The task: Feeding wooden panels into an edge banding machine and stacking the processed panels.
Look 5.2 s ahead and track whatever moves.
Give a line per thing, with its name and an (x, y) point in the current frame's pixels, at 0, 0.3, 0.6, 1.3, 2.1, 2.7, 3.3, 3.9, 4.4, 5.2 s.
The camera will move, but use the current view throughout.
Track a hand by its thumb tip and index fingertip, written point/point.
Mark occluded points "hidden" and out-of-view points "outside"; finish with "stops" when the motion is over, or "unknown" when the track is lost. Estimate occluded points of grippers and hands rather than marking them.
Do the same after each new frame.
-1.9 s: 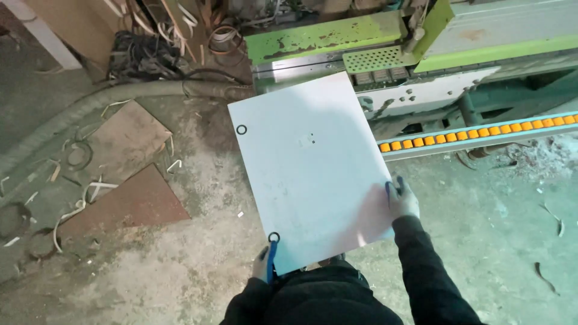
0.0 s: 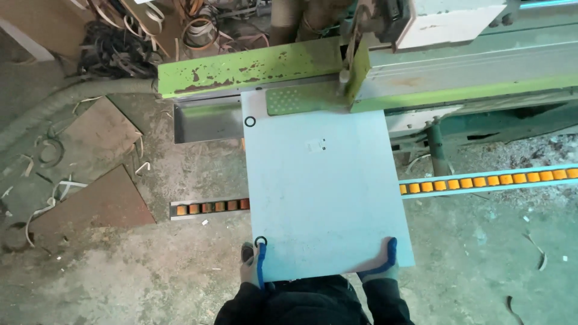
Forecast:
white panel with two ring holes: (323, 181) (352, 184) (374, 174) (457, 161) (354, 120) stops
left hand: (260, 244)/(265, 255) (290, 237)/(294, 252) (316, 226)/(311, 234) (402, 254)/(397, 251) (567, 266)/(561, 252) outside outside outside outside outside
right hand: (388, 234)/(377, 224) (426, 232)/(404, 218) (449, 251)/(431, 233) (412, 321)/(406, 308) outside outside outside outside outside outside

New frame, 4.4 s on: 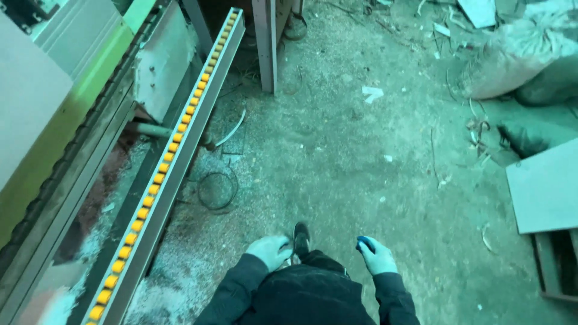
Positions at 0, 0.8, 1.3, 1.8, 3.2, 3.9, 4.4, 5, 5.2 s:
left hand: (293, 246)/(288, 245) (242, 100)/(225, 84) (247, 89)/(234, 71) (236, 64)/(229, 58) (257, 45)/(236, 44) (257, 47)/(236, 45) (258, 47)/(237, 45) (252, 66)/(248, 71) (264, 99)/(261, 101)
right hand: (361, 242)/(361, 236) (271, 71)/(271, 70) (241, 55)/(228, 50) (250, 44)/(240, 46) (240, 31)/(236, 35) stops

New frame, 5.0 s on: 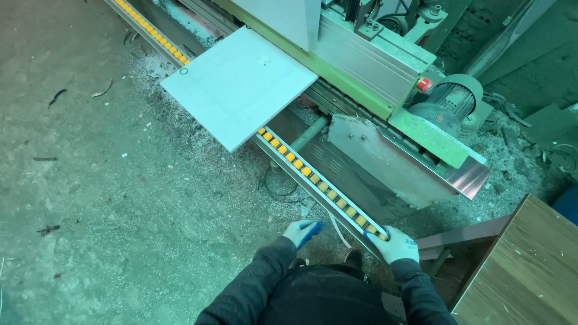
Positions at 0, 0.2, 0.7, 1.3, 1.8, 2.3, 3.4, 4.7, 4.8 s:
white panel with two ring holes: (239, 86) (239, 86) (239, 86) (367, 161) (513, 244) (535, 312) outside outside outside
left hand: (317, 224)/(321, 221) (271, 216)/(280, 218) (239, 201)/(253, 200) (280, 198)/(289, 199) (332, 233)/(329, 237) (350, 274)/(340, 274) (111, 243)/(132, 250) outside outside
right hand: (368, 232)/(376, 234) (368, 232)/(376, 231) (387, 228)/(393, 222) (397, 244)/(400, 236) (434, 293)/(435, 284) (429, 317)/(432, 309) (294, 189)/(309, 195) outside/(8, 66) outside

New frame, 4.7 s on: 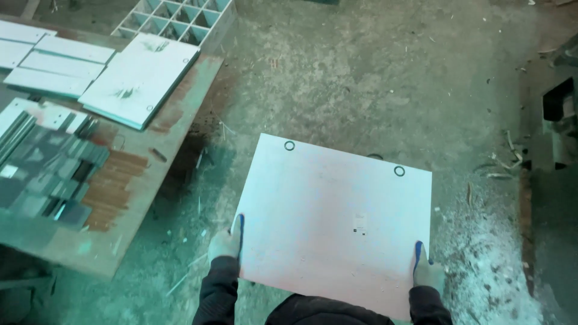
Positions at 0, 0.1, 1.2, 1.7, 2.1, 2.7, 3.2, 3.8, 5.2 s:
white panel with two ring holes: (336, 224) (327, 174) outside outside outside outside outside outside outside
left hand: (239, 216)/(237, 237) (239, 173)/(237, 194) outside outside outside outside outside outside outside
right hand: (421, 241)/(420, 262) (406, 186)/(403, 207) outside/(334, 3) outside outside outside outside outside outside

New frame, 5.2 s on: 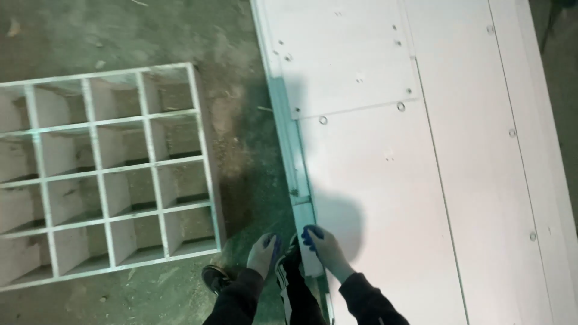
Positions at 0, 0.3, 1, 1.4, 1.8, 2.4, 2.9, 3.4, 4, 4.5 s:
left hand: (275, 236)/(276, 235) (229, 266)/(233, 259) outside outside outside outside outside outside outside outside
right hand: (308, 231)/(303, 228) (230, 264)/(229, 261) outside outside outside outside outside outside outside outside

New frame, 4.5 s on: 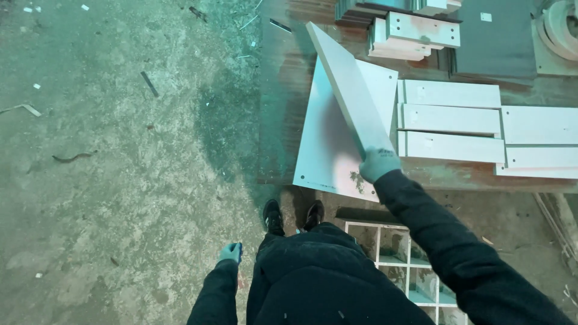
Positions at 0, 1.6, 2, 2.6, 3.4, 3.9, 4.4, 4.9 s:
stained white panel with two ring holes: (352, 99) (331, 127) (317, 139) (311, 140) (299, 144) (285, 154) (304, 230) outside
left hand: (241, 240)/(242, 243) (287, 29)/(279, 38) (288, 66)/(276, 64) (273, 66)/(262, 67) (251, 72)/(247, 71) (246, 78)/(233, 82) (329, 183)/(316, 154) outside
right hand: (367, 160)/(372, 156) (350, 199)/(339, 210) (336, 202)/(323, 212) (328, 207)/(317, 215) (312, 217)/(303, 226) (298, 230)/(288, 240) (226, 293)/(234, 292) outside

